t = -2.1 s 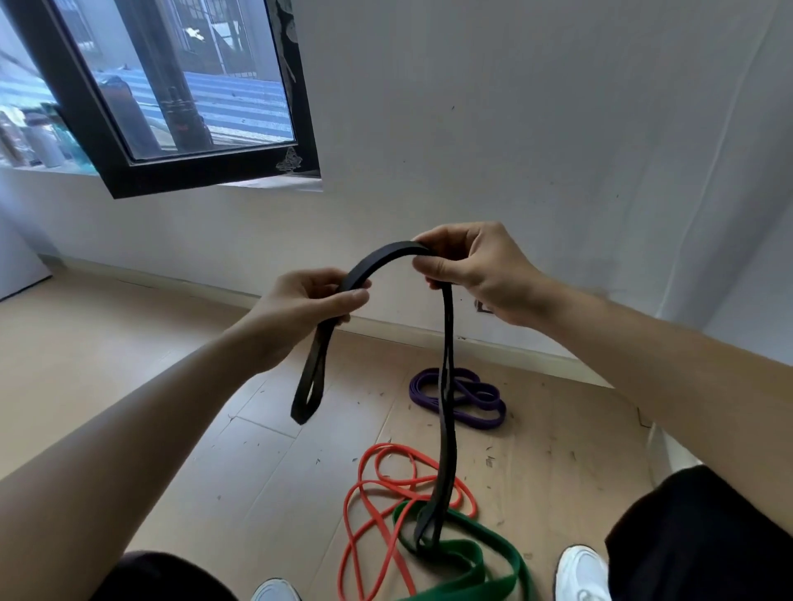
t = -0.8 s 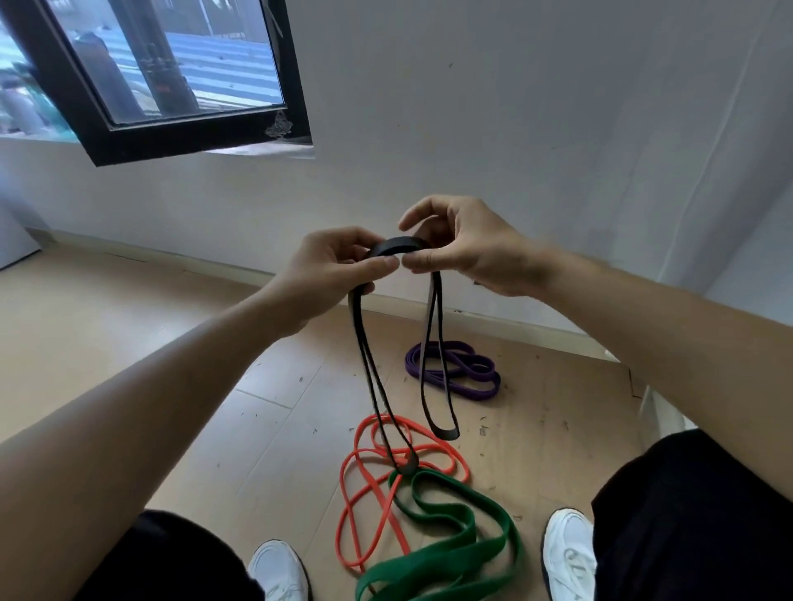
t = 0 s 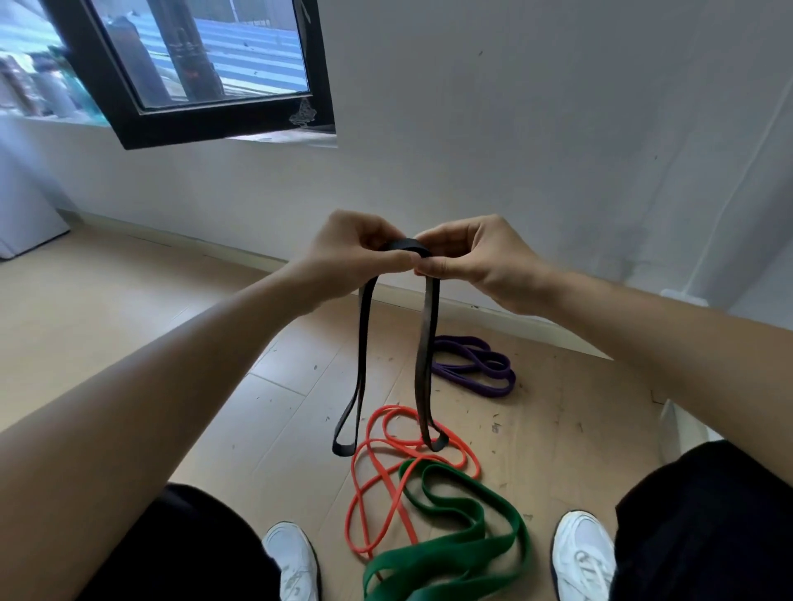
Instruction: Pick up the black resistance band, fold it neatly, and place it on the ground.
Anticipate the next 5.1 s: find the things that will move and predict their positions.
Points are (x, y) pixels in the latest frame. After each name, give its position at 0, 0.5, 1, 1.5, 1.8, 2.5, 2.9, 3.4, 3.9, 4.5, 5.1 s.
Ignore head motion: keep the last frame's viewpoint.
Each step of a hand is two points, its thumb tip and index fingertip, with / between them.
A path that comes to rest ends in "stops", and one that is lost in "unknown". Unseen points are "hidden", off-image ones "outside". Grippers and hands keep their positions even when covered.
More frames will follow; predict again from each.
black resistance band: (396, 335) (409, 316) (400, 301) (423, 292) (427, 277) (428, 324) (409, 321) (406, 313) (414, 335) (403, 320) (420, 320)
left hand: (418, 259)/(411, 249) (396, 219)/(397, 214) (373, 181)/(373, 176) (342, 201)/(354, 194) (322, 217)/(337, 212) (429, 323)/(426, 311) (403, 295)/(405, 290) (365, 322)/(370, 313) (413, 332)/(412, 310) (378, 292)/(380, 278) (397, 313)/(393, 304)
right hand: (421, 271)/(411, 247) (405, 311)/(395, 285) (391, 305)/(387, 293) (417, 312)/(411, 297) (430, 303)/(426, 291) (430, 319)/(422, 289) (432, 327)/(427, 314) (420, 296)/(412, 265) (417, 329)/(391, 242) (423, 314)/(418, 295) (430, 288)/(419, 274)

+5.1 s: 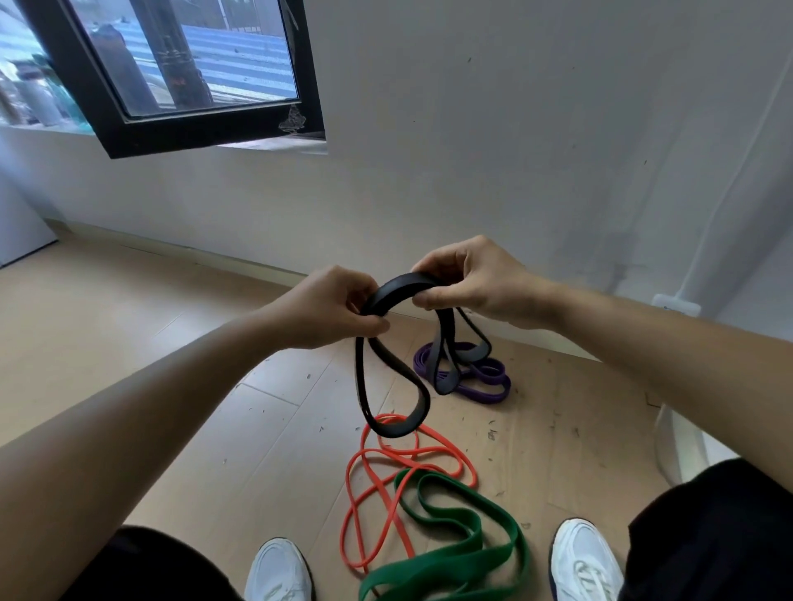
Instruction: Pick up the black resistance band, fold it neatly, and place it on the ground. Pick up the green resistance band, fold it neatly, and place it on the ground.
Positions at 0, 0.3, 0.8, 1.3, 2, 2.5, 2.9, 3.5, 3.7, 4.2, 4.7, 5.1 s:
black resistance band: (411, 332) (410, 319) (415, 331) (407, 309) (427, 282) (438, 347) (452, 406) (450, 403) (448, 406) (463, 414) stops
green resistance band: (446, 545) (446, 545) (446, 545) (446, 545) (446, 545) (446, 545) (446, 545) (446, 545) (446, 545) (446, 545) (416, 439) (432, 467)
left hand: (388, 325)/(383, 316) (396, 302)/(396, 295) (406, 270)/(411, 259) (411, 245)/(408, 241) (351, 252)/(355, 251) (383, 349)/(384, 345) (413, 407)/(408, 399) (423, 394)/(419, 387) (410, 405)/(406, 395) (414, 484)/(408, 467) (361, 491)/(364, 496) (386, 494)/(400, 470)
right hand: (420, 300)/(410, 285) (440, 297)/(429, 284) (408, 326)/(397, 307) (363, 307)/(369, 279) (422, 311)/(431, 262) (448, 358)/(436, 340) (458, 415)/(450, 399) (456, 430)/(466, 397) (456, 438)/(464, 396) (442, 487)/(435, 471) (481, 503)/(466, 484) (482, 506)/(468, 509)

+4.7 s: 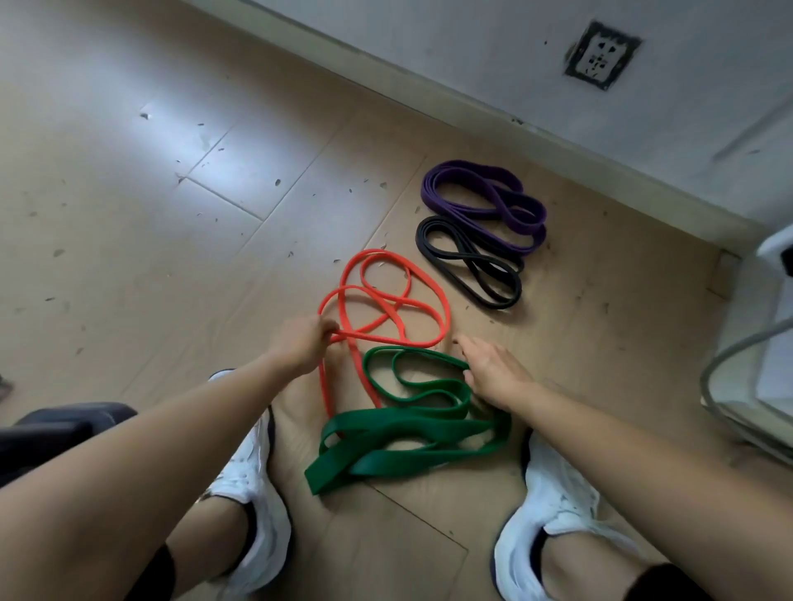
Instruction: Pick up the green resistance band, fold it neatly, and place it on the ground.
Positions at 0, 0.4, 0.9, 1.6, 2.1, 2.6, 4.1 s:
green resistance band: (409, 421) (417, 433) (460, 487) hidden hidden (575, 472) hidden
red resistance band: (378, 320) (374, 322) (356, 347) stops
left hand: (331, 336)/(335, 341) (359, 348)/(381, 322) (439, 383)/(443, 354) unknown
right hand: (471, 370)/(458, 347) (475, 385)/(457, 383) (575, 339)/(535, 325) (620, 394)/(634, 379) (448, 90)/(424, 3) (482, 169)/(495, 123) (467, 192)/(468, 141)

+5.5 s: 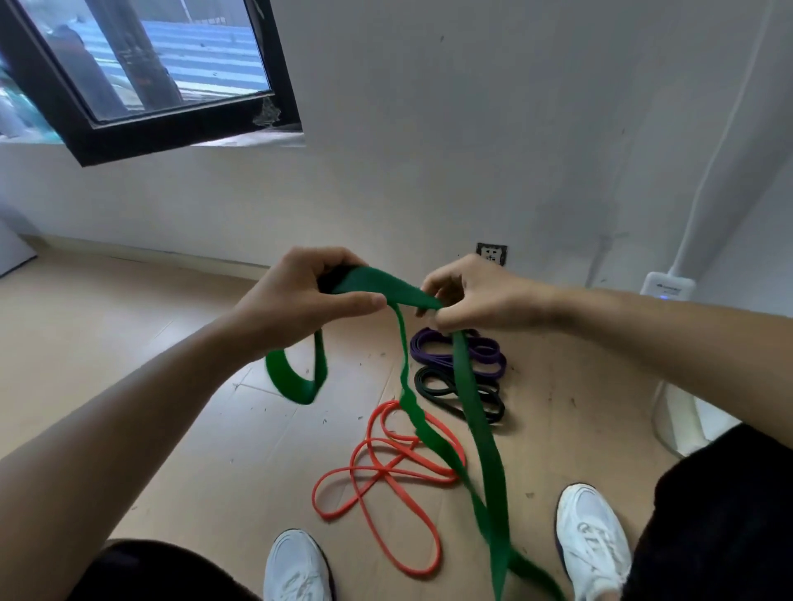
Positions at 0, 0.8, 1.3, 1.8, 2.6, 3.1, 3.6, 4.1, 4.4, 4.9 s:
green resistance band: (421, 378) (422, 356) (436, 407) (426, 372) (427, 395) (394, 357) (394, 356) (413, 365) (426, 362) (385, 346)
left hand: (383, 301)/(380, 285) (331, 308)/(336, 291) (408, 321)/(408, 298) (329, 278)/(327, 271) (410, 331)/(403, 318) (367, 269)/(359, 261) (367, 318)/(359, 292) (394, 330)/(401, 293) (407, 315)/(406, 301) (368, 239)/(366, 230)
right hand: (432, 323)/(417, 311) (418, 326)/(410, 300) (414, 342)/(401, 285) (435, 345)/(430, 327) (410, 330)/(401, 278) (430, 353)/(430, 341) (403, 283)/(396, 269) (399, 273)/(391, 251) (407, 275)/(399, 253) (410, 322)/(394, 301)

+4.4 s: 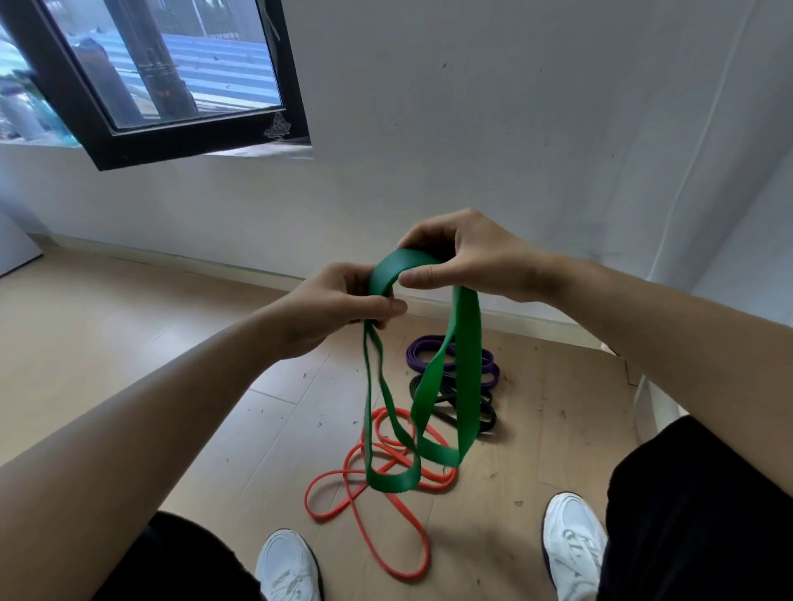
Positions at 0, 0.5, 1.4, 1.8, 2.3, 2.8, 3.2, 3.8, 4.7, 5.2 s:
green resistance band: (419, 359) (381, 346) (298, 350) (316, 371) (308, 368) (311, 374) (320, 376) (350, 378) (398, 362) (417, 335)
left hand: (403, 315)/(403, 304) (369, 246)/(368, 237) (269, 250)/(265, 243) (260, 283)/(254, 281) (259, 282)/(243, 286) (230, 294)/(221, 299) (263, 328)/(260, 323) (340, 303)/(332, 302) (374, 299)/(371, 266) (403, 277)/(401, 256)
right hand: (404, 279)/(397, 260) (405, 325)/(392, 305) (361, 448)/(356, 442) (416, 444)/(416, 433) (434, 433)/(429, 412) (468, 379)/(461, 364) (467, 430)/(464, 405) (339, 326)/(339, 311) (380, 270)/(373, 254) (395, 237)/(390, 224)

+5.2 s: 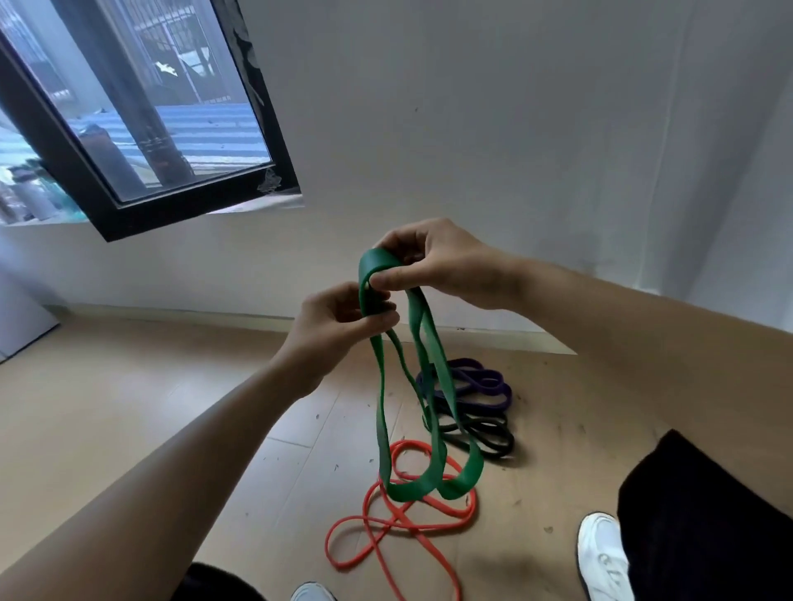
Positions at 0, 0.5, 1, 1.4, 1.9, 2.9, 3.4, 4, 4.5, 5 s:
green resistance band: (413, 372) (411, 338) (415, 343) (411, 343) (422, 365) (438, 351) (411, 375) (425, 367) (413, 369) (438, 357)
left hand: (391, 317)/(389, 297) (444, 305)/(424, 281) (415, 337)/(413, 315) (404, 329)/(402, 308) (420, 326)/(421, 299) (443, 330)/(438, 313) (424, 330)/(423, 295) (415, 361)/(410, 327) (410, 350)/(415, 314) (429, 344)/(431, 314)
right hand: (379, 281)/(375, 268) (395, 230)/(393, 217) (485, 192)/(469, 189) (519, 307)/(501, 293) (423, 334)/(412, 312) (457, 292)/(447, 285) (433, 338)/(420, 315) (435, 311)/(425, 296) (428, 310)/(420, 295) (442, 268)/(438, 261)

